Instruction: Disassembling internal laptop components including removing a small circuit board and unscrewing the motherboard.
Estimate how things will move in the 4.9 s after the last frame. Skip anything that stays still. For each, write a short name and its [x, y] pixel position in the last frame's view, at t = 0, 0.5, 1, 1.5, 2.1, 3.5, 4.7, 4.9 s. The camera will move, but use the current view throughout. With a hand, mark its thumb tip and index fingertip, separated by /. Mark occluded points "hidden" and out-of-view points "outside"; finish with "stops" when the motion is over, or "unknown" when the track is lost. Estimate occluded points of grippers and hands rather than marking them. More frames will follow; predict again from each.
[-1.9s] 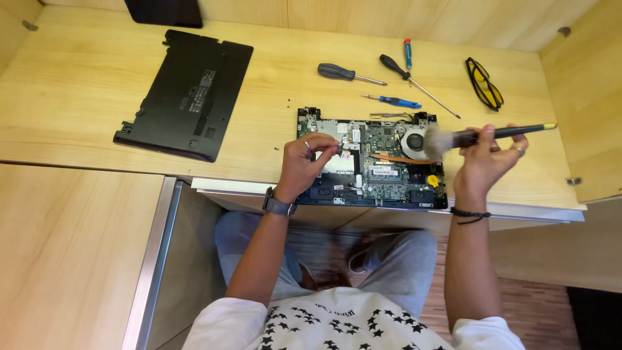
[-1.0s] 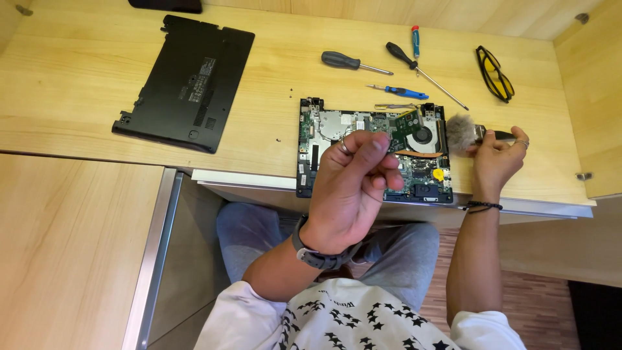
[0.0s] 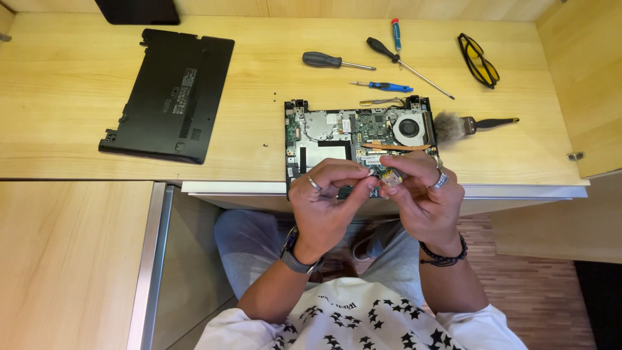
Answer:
paintbrush with black handle: [474, 124] [474, 124] [474, 124] [474, 124] [473, 128] [377, 161] [483, 128] [485, 120]
small green circuit board: [388, 177] [382, 182] [383, 187] [372, 172] [328, 142] [344, 165] [264, 103] [264, 104]
left hand: [373, 180]/[365, 171] [379, 182]/[374, 182] [383, 192]/[376, 186] [377, 188]/[370, 152] [325, 146]/[330, 135] [344, 159]/[350, 161] [271, 110]/[259, 101] [279, 111]/[265, 90]
right hand: [389, 183]/[388, 161] [382, 183]/[387, 169] [386, 185]/[399, 182] [369, 179]/[379, 173] [465, 137]/[465, 125] [372, 162]/[367, 156] [467, 122]/[486, 106] [470, 121]/[500, 89]

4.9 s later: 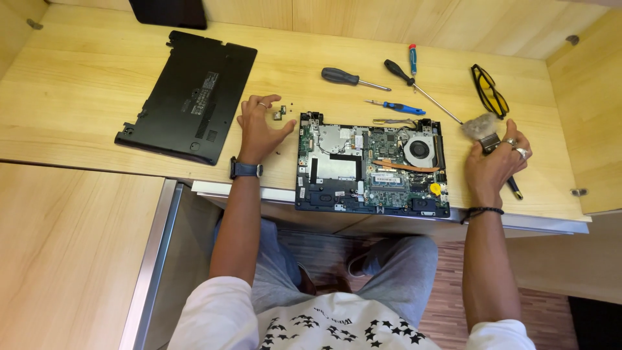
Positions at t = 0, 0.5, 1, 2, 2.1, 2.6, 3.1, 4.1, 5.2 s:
short gray-handled screwdriver: [353, 80] [353, 80] [353, 80] [333, 76] [326, 84] [314, 98] [303, 102] [296, 81] [298, 108]
left hand: [294, 122]/[282, 100] [309, 142]/[296, 102] [300, 128]/[295, 104] [303, 130]/[307, 112] [303, 130]/[308, 114] [302, 129]/[306, 114] [306, 91]/[310, 58] [307, 141]/[311, 133] [306, 139]/[312, 126]
right hand: [478, 148]/[510, 121] [415, 172]/[434, 142] [401, 115]/[400, 104] [325, 101]/[319, 102] [320, 110]/[315, 110] [311, 119]/[307, 121] [308, 122]/[303, 126] [304, 108]/[323, 101] [314, 121]/[303, 92]

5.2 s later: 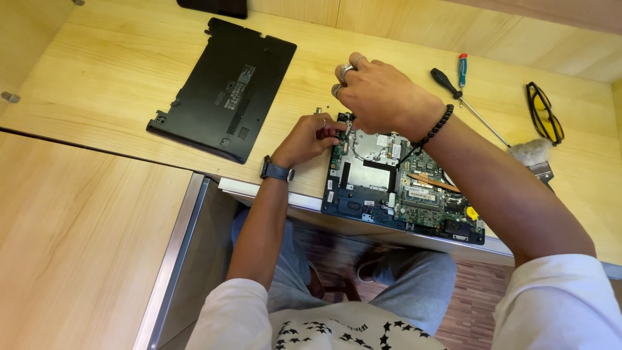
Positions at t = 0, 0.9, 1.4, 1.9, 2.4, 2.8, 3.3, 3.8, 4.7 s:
short gray-handled screwdriver: [350, 119] [400, 79] [398, 97] [400, 113] stops
long black-handled screwdriver: [463, 100] [463, 100] [463, 100] [463, 100] [465, 103] [467, 52] [361, 84] [356, 89] [435, 74]
left hand: [339, 143]/[347, 130] [341, 153]/[346, 129] [343, 167]/[346, 127] [338, 180]/[345, 129] [339, 174]/[347, 129] [339, 173]/[347, 129] [339, 175]/[344, 130] [343, 140]/[339, 105] [426, 66]/[436, 58]
right hand: [352, 127]/[345, 94] [404, 84]/[410, 70] [397, 103]/[401, 94] [433, 100]/[446, 88] [483, 110]/[470, 112] [456, 65]/[449, 64] [363, 90]/[351, 97] [356, 94]/[344, 104] [409, 50]/[397, 61]

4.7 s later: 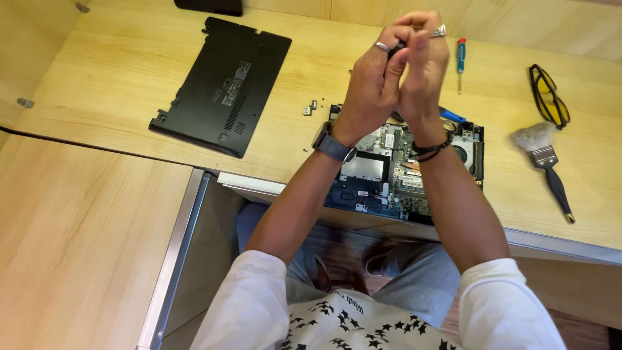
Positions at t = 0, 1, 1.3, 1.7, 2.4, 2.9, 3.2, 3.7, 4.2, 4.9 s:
long black-handled screwdriver: [394, 52] [337, 72] [335, 75] [317, 81] [254, 61] [280, 62] [269, 56] [263, 57] [401, 81] [500, 98]
left hand: [405, 49]/[416, 41] [337, 127]/[348, 132] [339, 126]/[349, 132] [335, 118]/[345, 120] [334, 122]/[348, 117] [335, 123]/[347, 123] [335, 124]/[345, 119] [335, 125]/[345, 120] [344, 150]/[354, 114] [341, 144]/[360, 123]
right hand: [388, 34]/[378, 47] [358, 80]/[380, 72] [324, 75]/[391, 70] [373, 87]/[377, 74] [365, 89]/[376, 75] [355, 100]/[373, 78] [361, 74]/[362, 84] [356, 76]/[363, 90] unknown

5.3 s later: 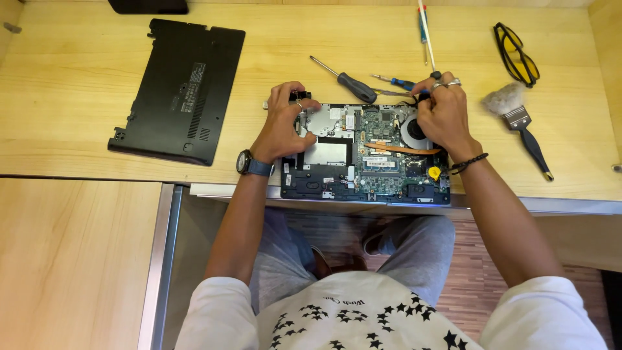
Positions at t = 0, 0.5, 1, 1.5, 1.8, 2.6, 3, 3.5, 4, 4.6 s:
long black-handled screwdriver: [433, 65] [451, 74] [399, 70] [423, 61] [434, 63] [429, 66] [431, 69] [433, 70] [432, 69] [408, 56]
left hand: [310, 137]/[321, 111] [344, 128]/[352, 112] [340, 127]/[345, 119] [323, 110]/[333, 114] [281, 91]/[294, 91] [283, 94]/[288, 94] [278, 95]/[293, 96] [294, 97]/[294, 96] stops
right hand: [428, 103]/[414, 95] [459, 62]/[441, 63] [411, 58]/[396, 61] [443, 47]/[427, 48] [456, 52]/[440, 54] [452, 52]/[437, 56] [456, 55]/[441, 58] [457, 56]/[442, 55] [456, 55]/[441, 54] [432, 39]/[414, 40]

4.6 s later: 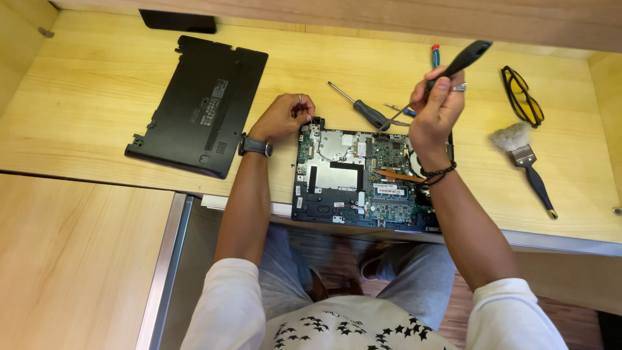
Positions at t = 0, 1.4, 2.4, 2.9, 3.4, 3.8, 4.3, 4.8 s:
long black-handled screwdriver: [424, 91] [374, 94] [373, 94] [375, 94] [374, 96] [372, 101] [364, 102] [376, 99]
left hand: [311, 120]/[312, 119] [373, 132]/[374, 135] [364, 135]/[364, 138] [364, 136]/[366, 139] [364, 137]/[366, 139] [367, 141]/[365, 141] stops
right hand: [448, 78]/[431, 77] [375, 80]/[361, 90] [370, 55]/[394, 56] [370, 55]/[393, 55] [370, 68]/[392, 62] [392, 82]/[395, 87] [386, 85]/[371, 89] [361, 99]/[353, 50]

